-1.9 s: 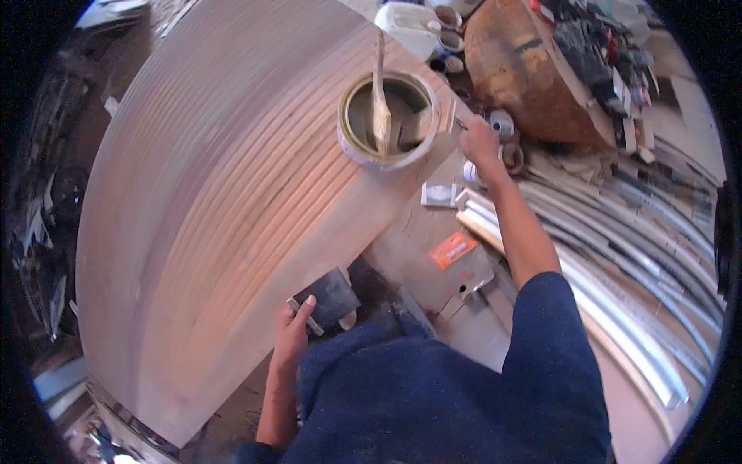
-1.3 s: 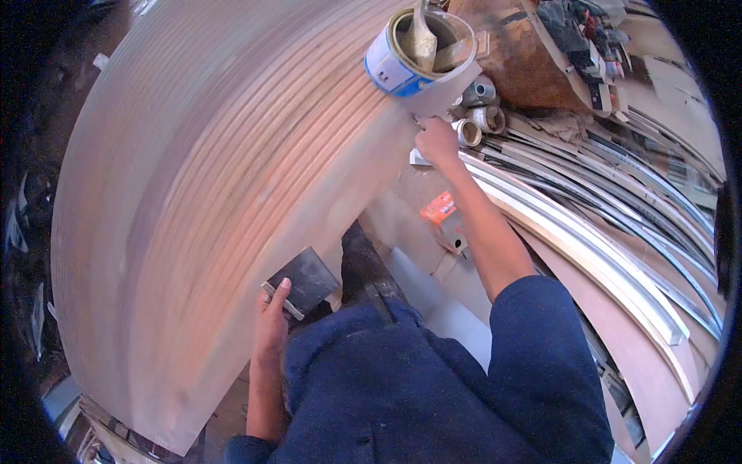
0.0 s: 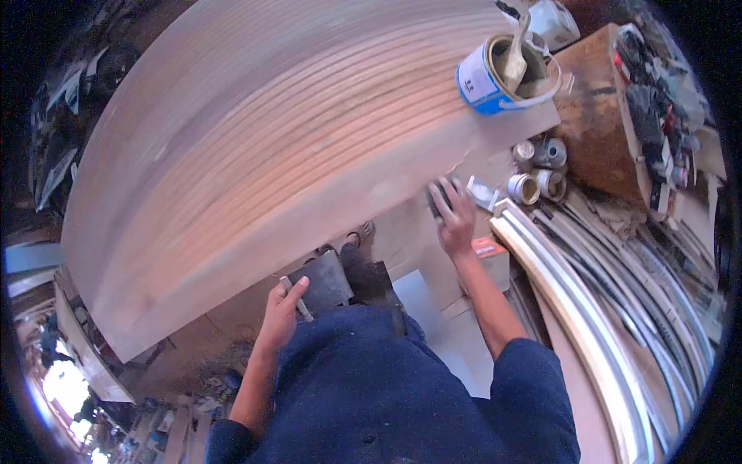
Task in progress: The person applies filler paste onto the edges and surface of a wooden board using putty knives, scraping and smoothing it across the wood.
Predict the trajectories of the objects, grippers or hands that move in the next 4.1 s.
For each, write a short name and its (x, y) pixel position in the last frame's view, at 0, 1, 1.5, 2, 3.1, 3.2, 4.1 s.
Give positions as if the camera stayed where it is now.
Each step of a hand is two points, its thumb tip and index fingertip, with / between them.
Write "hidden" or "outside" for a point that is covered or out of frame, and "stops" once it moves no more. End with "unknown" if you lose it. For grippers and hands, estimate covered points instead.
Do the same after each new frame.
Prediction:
wide steel putty scraper: (319, 284) (279, 311) (208, 329) (210, 346) (217, 340) (204, 345) (173, 359)
smaller dark steel putty scraper: (442, 197) (436, 173) (321, 236) (395, 248) (315, 247) (293, 258) (355, 225)
left hand: (303, 279)/(309, 285) (266, 303)/(272, 296) (194, 322)/(201, 314) (197, 341)/(203, 330) (206, 331)/(217, 331) (193, 337)/(203, 335) (165, 358)/(172, 356)
right hand: (444, 215)/(435, 190) (436, 187)/(437, 182) (320, 252)/(323, 246) (395, 255)/(398, 233) (321, 260)/(318, 241) (297, 271)/(295, 255) (346, 237)/(357, 222)

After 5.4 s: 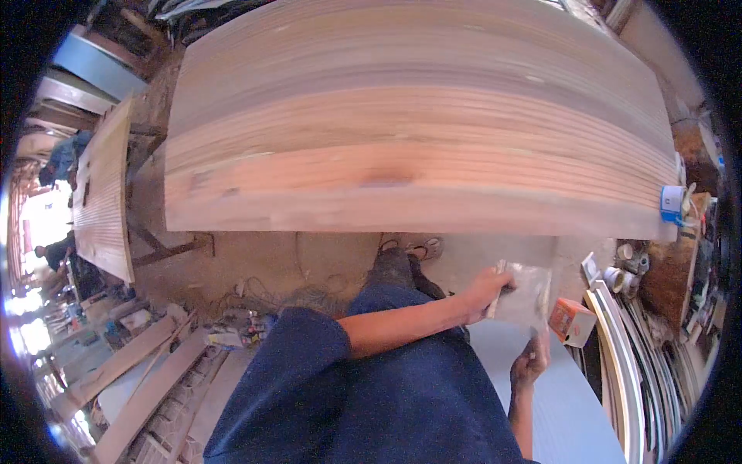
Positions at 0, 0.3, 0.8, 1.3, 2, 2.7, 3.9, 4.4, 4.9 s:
wide steel putty scraper: (521, 293) (511, 288) (425, 280) (406, 278) (521, 263) (621, 255) (619, 237) (659, 244) (646, 246)
smaller dark steel putty scraper: (534, 340) (536, 321) (472, 272) (455, 283) (576, 289) (681, 222) (653, 275) (652, 258) (677, 238)
left hand: (518, 279)/(518, 283) (507, 275)/(507, 276) (417, 274)/(426, 271) (397, 265)/(406, 267) (529, 247)/(519, 246) (628, 241)/(614, 240) (618, 228)/(612, 233) (660, 247)/(655, 242) (643, 242)/(639, 239)
right hand: (525, 339)/(524, 323) (536, 325)/(535, 316) (473, 279)/(470, 274) (450, 281)/(449, 276) (578, 291)/(573, 295) (680, 230)/(680, 222) (651, 274)/(648, 269) (656, 260)/(652, 252) (681, 248)/(680, 236)

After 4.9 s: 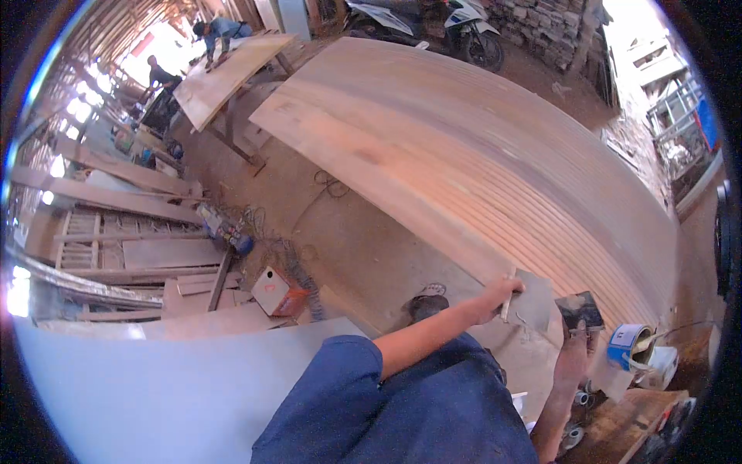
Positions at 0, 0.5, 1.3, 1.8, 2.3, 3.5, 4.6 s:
wide steel putty scraper: (529, 299) (523, 290) (406, 225) (290, 230) (244, 192) (235, 123) (239, 108)
smaller dark steel putty scraper: (579, 312) (552, 322) (441, 242) (328, 173) (270, 158) (258, 114) (260, 114)
left hand: (523, 287)/(524, 291) (513, 275)/(520, 274) (400, 228)/(411, 214) (286, 236)/(288, 232) (236, 191)/(243, 194) (231, 118)/(236, 123) (238, 102)/(242, 106)
right hand: (582, 326)/(585, 313) (550, 329)/(551, 313) (444, 241)/(448, 234) (330, 170)/(328, 169) (272, 155)/(274, 155) (255, 115)/(261, 112) (254, 120)/(260, 112)

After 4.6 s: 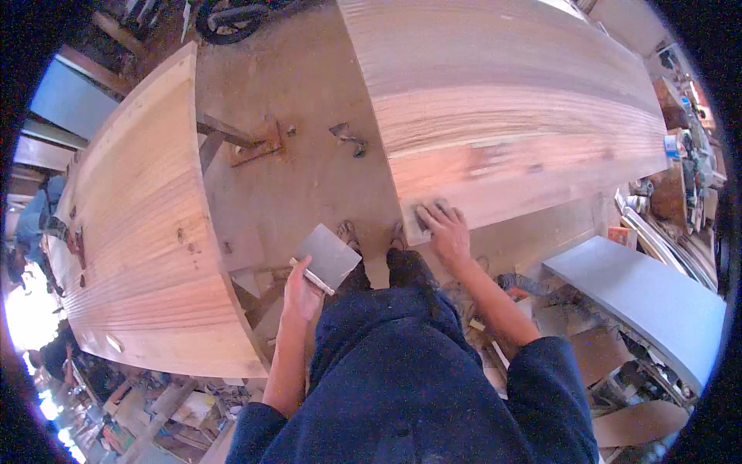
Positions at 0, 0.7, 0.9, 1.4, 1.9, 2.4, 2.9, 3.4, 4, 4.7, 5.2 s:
wide steel putty scraper: (326, 259) (330, 242) (332, 239) (357, 219) (376, 272) (505, 336) (565, 336) (586, 264) (574, 279) (493, 255) (391, 174)
smaller dark steel putty scraper: (430, 213) (465, 210) (458, 191) (365, 218) (401, 293) (530, 370) (528, 361) (584, 296) (573, 297) (530, 275) (466, 162)
left hand: (307, 256)/(315, 250) (313, 234)/(321, 230) (320, 238)/(327, 235) (360, 212)/(367, 215) (369, 263)/(375, 262) (503, 330)/(505, 327) (567, 328)/(564, 324) (584, 268)/(580, 260) (574, 288)/(582, 272) (485, 249)/(486, 243) (374, 164)/(381, 164)
right hand: (426, 234)/(420, 211) (465, 224)/(462, 202) (461, 211)/(459, 197) (364, 233)/(364, 224) (406, 303)/(398, 283) (514, 382)/(526, 367) (528, 368)/(538, 353) (588, 299)/(587, 294) (580, 299)/(576, 289) (529, 284)/(530, 263) (476, 188)/(457, 165)

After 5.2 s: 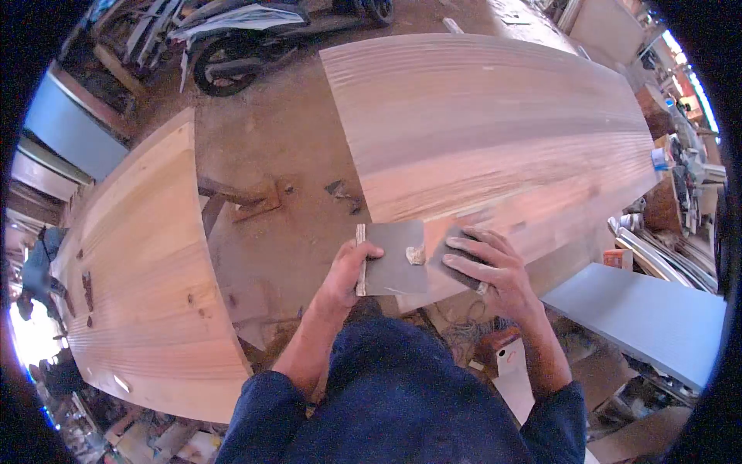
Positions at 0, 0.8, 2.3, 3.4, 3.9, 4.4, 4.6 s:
wide steel putty scraper: (393, 258) (339, 273) (337, 301) (331, 306) (335, 302) (369, 293) (385, 271)
smaller dark steel putty scraper: (460, 254) (420, 195) (432, 203) (435, 221) (433, 259) (421, 269) (450, 272)
left hand: (378, 249)/(385, 247) (325, 272)/(327, 271) (323, 302)/(326, 297) (316, 306)/(320, 300) (322, 302)/(325, 297) (357, 284)/(361, 280) (374, 266)/(373, 251)
right hand: (468, 276)/(452, 258) (431, 202)/(422, 185) (445, 211)/(433, 199) (445, 233)/(431, 213) (446, 266)/(427, 253) (423, 276)/(412, 262) (449, 280)/(445, 266)

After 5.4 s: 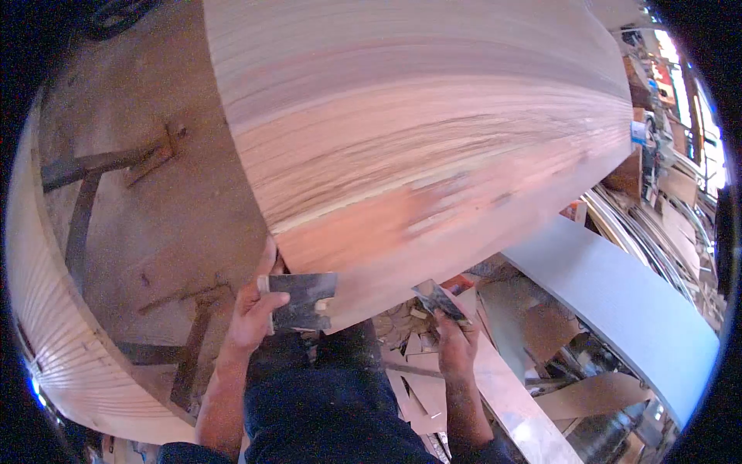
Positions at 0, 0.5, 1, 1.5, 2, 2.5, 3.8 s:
wide steel putty scraper: (300, 302) (292, 338) (307, 327) (311, 333) (442, 294) (398, 284) (322, 346)
smaller dark steel putty scraper: (443, 303) (528, 201) (519, 171) (511, 172) (519, 284) (538, 190) (487, 184)
left hand: (285, 301)/(275, 252) (270, 339)/(274, 307) (289, 326)/(284, 307) (294, 333)/(287, 309) (417, 294)/(413, 294) (370, 282)/(368, 276) (300, 347)/(298, 329)
right hand: (437, 313)/(437, 294) (534, 212)/(531, 190) (524, 179)/(519, 161) (520, 184)/(511, 163) (528, 301)/(516, 292) (547, 204)/(536, 183) (493, 200)/(485, 172)

